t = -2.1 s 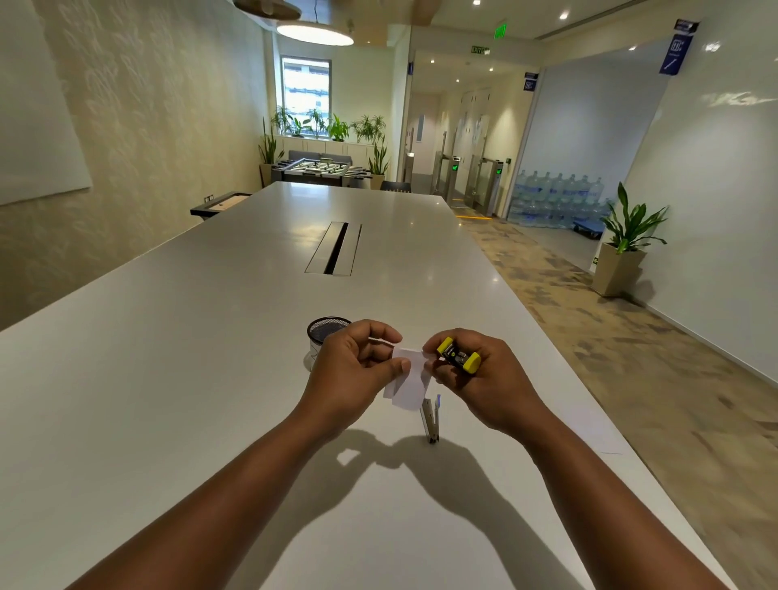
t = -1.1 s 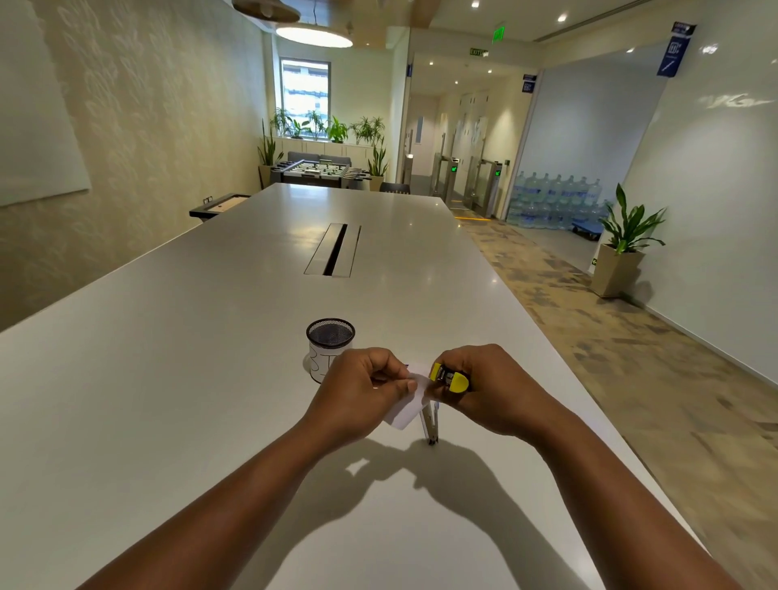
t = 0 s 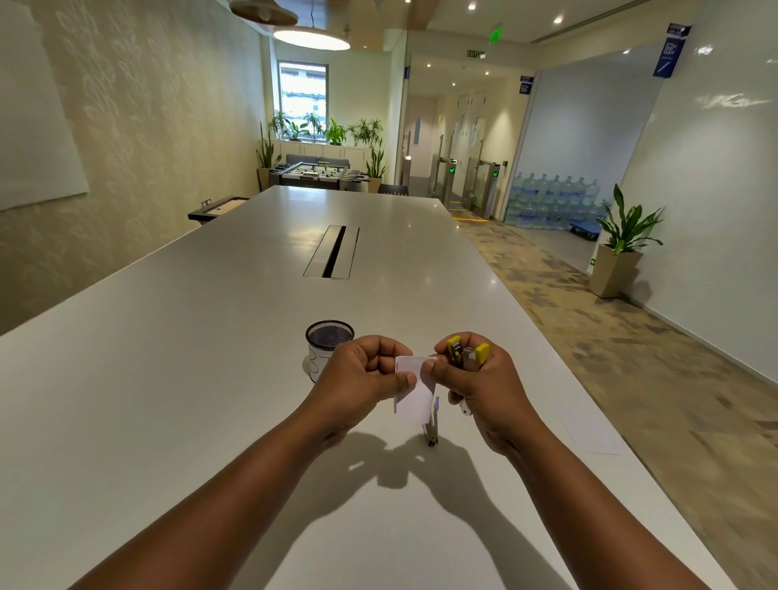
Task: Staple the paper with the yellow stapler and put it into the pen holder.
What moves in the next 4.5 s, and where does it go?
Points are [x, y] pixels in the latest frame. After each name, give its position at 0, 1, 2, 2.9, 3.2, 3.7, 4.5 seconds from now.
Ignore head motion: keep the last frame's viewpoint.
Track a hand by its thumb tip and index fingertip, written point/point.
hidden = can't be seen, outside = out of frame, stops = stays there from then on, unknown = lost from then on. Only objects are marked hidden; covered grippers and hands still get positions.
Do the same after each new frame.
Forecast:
small folded white paper: [415, 388] [408, 401] [399, 381] [410, 354] [419, 362] [425, 364] [408, 357]
yellow stapler: [467, 359] [446, 369] [460, 368] [428, 405] [423, 398] [426, 401] [469, 387]
left hand: [411, 377]/[410, 361] [409, 363]/[411, 368] [382, 356]/[388, 358] [398, 366]/[396, 344] [402, 373]/[403, 354] [402, 373]/[407, 358] [391, 363]/[393, 347]
right hand: [428, 364]/[436, 355] [419, 380]/[432, 369] [426, 384]/[445, 373] [414, 382]/[409, 373] [415, 371]/[407, 362] [416, 369]/[410, 367] [460, 385]/[469, 391]

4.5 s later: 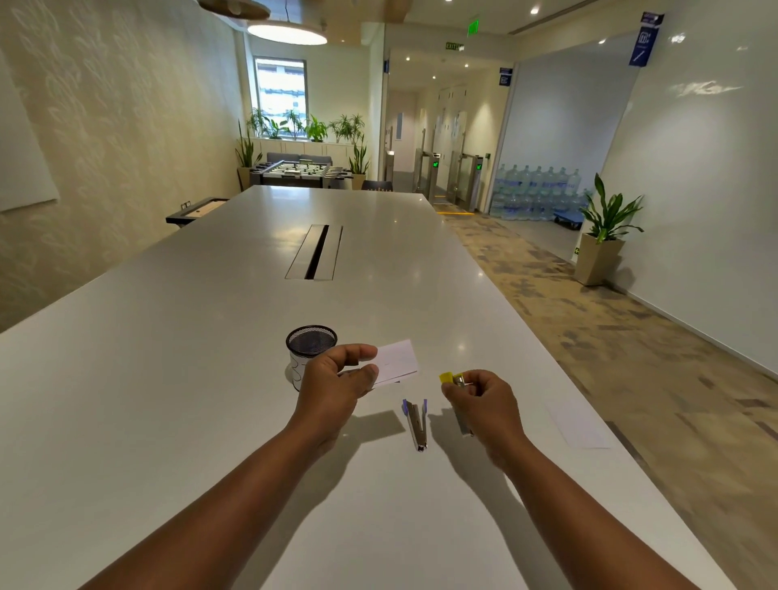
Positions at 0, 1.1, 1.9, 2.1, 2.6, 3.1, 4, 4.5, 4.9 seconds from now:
small folded white paper: [391, 362] [399, 375] [388, 366] [392, 365] [397, 361] [397, 357] [394, 365] [397, 369] [401, 375]
left hand: [374, 370]/[376, 353] [375, 391]/[388, 368] [373, 365]/[368, 340] [372, 364]/[385, 355] [379, 366]/[389, 362] [382, 358]/[390, 356] [383, 365]/[388, 364] [383, 374]/[390, 364] [397, 381]/[394, 368]
right hand: [447, 387]/[457, 393] [418, 387]/[417, 359] [414, 366]/[407, 360] [416, 366]/[407, 362] [417, 357]/[410, 355] [417, 364]/[409, 360] [415, 371]/[408, 366] [416, 372]/[407, 366] [418, 379]/[409, 371]

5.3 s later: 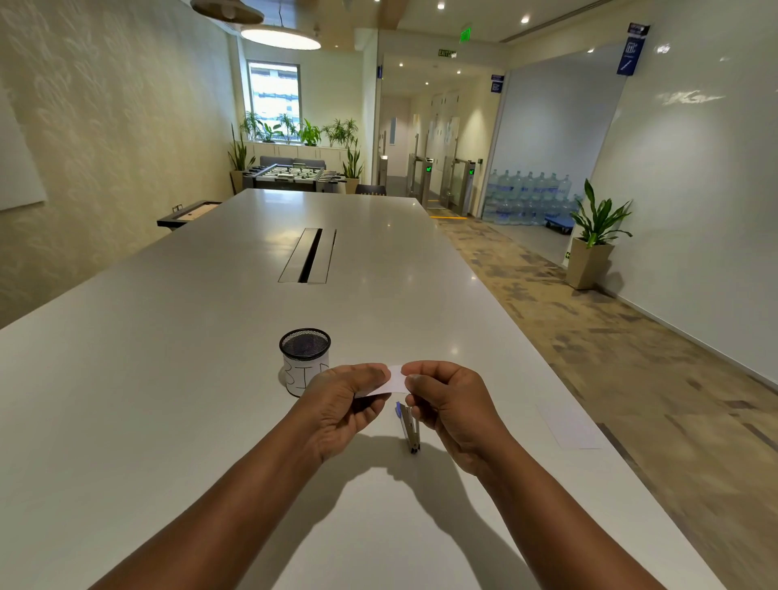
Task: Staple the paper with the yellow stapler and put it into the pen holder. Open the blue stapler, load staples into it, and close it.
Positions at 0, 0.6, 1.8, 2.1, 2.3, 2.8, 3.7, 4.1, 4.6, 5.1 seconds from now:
small folded white paper: [393, 380] [398, 379] [392, 381] [396, 376] [390, 381] [371, 389] [310, 336] hidden hidden hidden
left hand: [388, 376]/[384, 372] [393, 382]/[388, 373] [385, 377]/[381, 372] [390, 386]/[386, 372] [383, 376]/[381, 371] [364, 409]/[344, 375] [277, 434]/[295, 416] [276, 434]/[295, 419] [320, 441]/[344, 433] [397, 431]/[389, 391]
right hand: [409, 383]/[402, 375] [412, 382]/[404, 374] [410, 384]/[400, 375] [413, 380]/[404, 371] [410, 383]/[401, 374] [403, 395]/[400, 382] [327, 331]/[314, 332] [347, 349]/[333, 345] [418, 402]/[419, 395] [403, 440]/[412, 430]

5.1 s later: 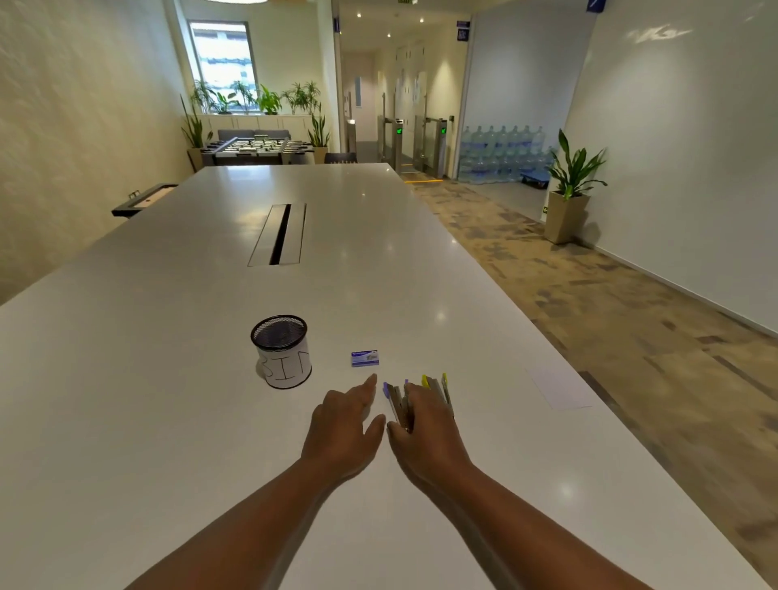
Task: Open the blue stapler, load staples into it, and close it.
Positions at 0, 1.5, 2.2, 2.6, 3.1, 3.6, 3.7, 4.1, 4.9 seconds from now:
blue stapler: [399, 405] [385, 408] [379, 412] [388, 426] [385, 435] [385, 445] stops
left hand: [385, 413]/[373, 373] [367, 391]/[367, 416] [352, 393]/[359, 383] [356, 395]/[359, 409] [360, 400]/[368, 382] [363, 399]/[371, 374] [364, 399]/[374, 377] [362, 399]/[368, 373] [368, 400]/[378, 382]
right hand: [392, 422]/[400, 410] [392, 389]/[384, 409] [381, 414]/[388, 420] [389, 433]/[397, 440] [390, 448]/[395, 462] [371, 438]/[374, 388] [371, 439]/[371, 390] [372, 441]/[376, 405] [373, 437]/[377, 410]

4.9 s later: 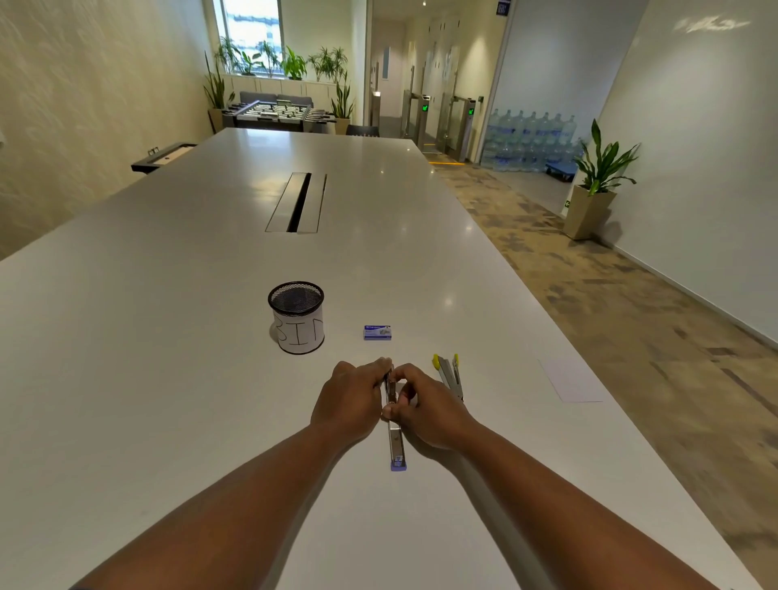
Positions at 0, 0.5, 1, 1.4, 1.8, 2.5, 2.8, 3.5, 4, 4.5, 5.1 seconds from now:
left hand: [380, 373]/[391, 356] [378, 372]/[386, 354] [375, 372]/[384, 368] [361, 345]/[365, 325] [386, 337]/[385, 322] stops
right hand: [382, 409]/[388, 383] [388, 403]/[400, 370] [401, 390]/[404, 371] [403, 345]/[403, 331] [394, 343]/[394, 318] [394, 341]/[394, 329] [409, 329]/[405, 329] [402, 333]/[406, 339] [406, 330]/[406, 324] [396, 332]/[403, 329] [397, 337]/[397, 332]

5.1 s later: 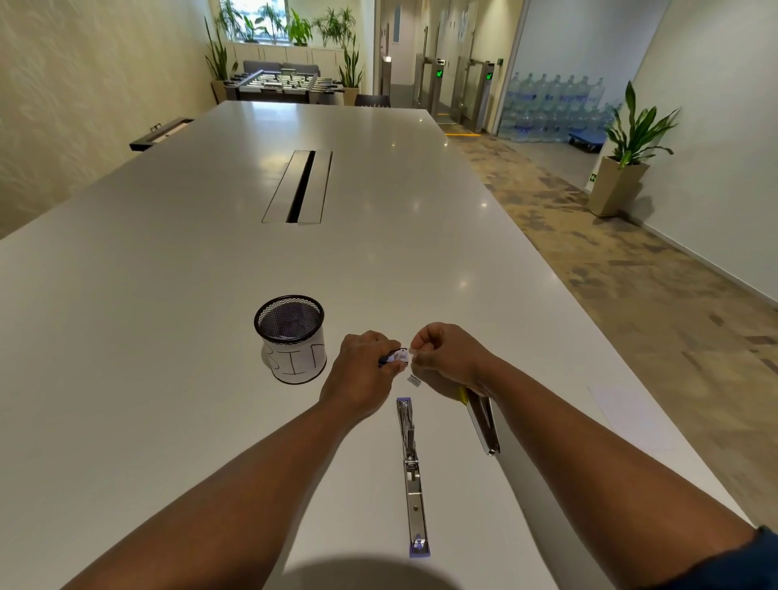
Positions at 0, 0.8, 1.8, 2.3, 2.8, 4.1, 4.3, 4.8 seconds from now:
short strip of staples: [415, 381] [407, 373] [407, 414] [407, 419] hidden hidden hidden hidden
left hand: [401, 357]/[401, 341] [397, 384]/[404, 368] [403, 418]/[411, 416] [406, 416]/[414, 417] [409, 413]/[415, 415] [399, 408]/[402, 408] stops
right hand: [414, 362]/[414, 355] [413, 381]/[420, 377] [399, 453]/[420, 420] [400, 451]/[418, 415] [402, 452]/[418, 411] [406, 452]/[408, 442] [403, 453]/[409, 457] [408, 466]/[410, 415]

